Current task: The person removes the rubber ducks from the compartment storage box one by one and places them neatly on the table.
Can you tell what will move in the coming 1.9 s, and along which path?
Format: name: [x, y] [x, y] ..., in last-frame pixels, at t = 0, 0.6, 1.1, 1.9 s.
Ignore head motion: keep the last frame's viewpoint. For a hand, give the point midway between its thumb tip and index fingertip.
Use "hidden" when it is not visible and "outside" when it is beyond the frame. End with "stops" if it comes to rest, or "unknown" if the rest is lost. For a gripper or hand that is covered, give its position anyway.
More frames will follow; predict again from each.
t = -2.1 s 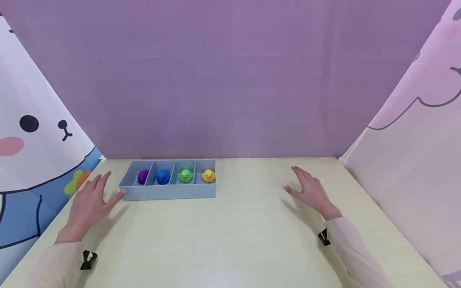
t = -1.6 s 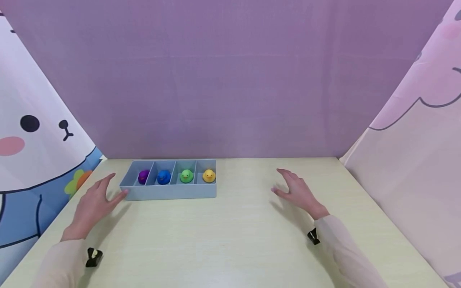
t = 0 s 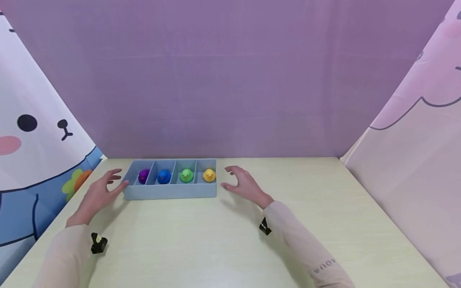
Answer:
right hand: [222, 177] [213, 178] stops

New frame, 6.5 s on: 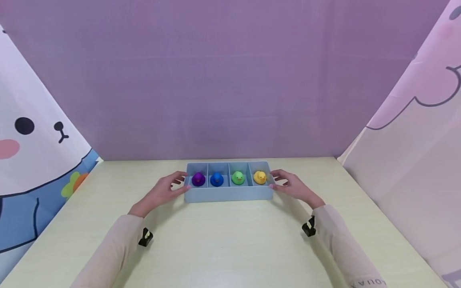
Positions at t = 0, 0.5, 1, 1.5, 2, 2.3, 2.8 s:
right hand: [269, 179] [269, 173] [267, 167] [263, 169] [260, 174] [260, 176] unknown

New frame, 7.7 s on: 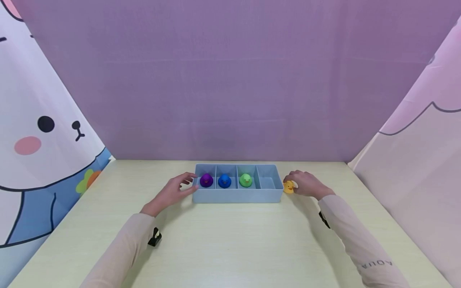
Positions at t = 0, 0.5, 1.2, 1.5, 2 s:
right hand: [288, 187] [288, 180] [275, 174] [267, 175] [254, 176]

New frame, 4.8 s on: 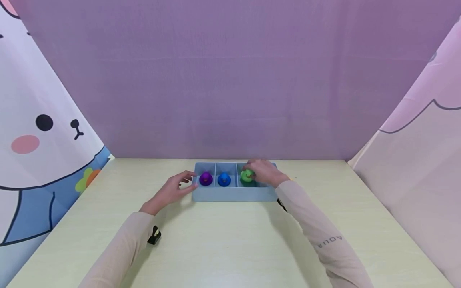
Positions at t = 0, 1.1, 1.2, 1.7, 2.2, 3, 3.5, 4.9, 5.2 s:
green rubber duck: [247, 175] [253, 167] [254, 167] [268, 167] [282, 168] [300, 178] [301, 184] stops
right hand: [244, 176] [251, 168] [253, 168] [266, 168] [282, 169] [301, 179] [302, 185] [299, 181] [293, 179]

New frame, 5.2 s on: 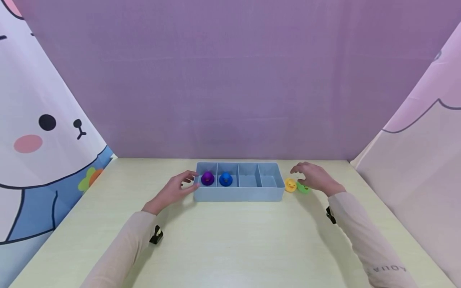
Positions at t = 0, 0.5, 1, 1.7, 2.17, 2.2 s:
right hand: [295, 179] [279, 174] [262, 173] [238, 174] [231, 175] unknown

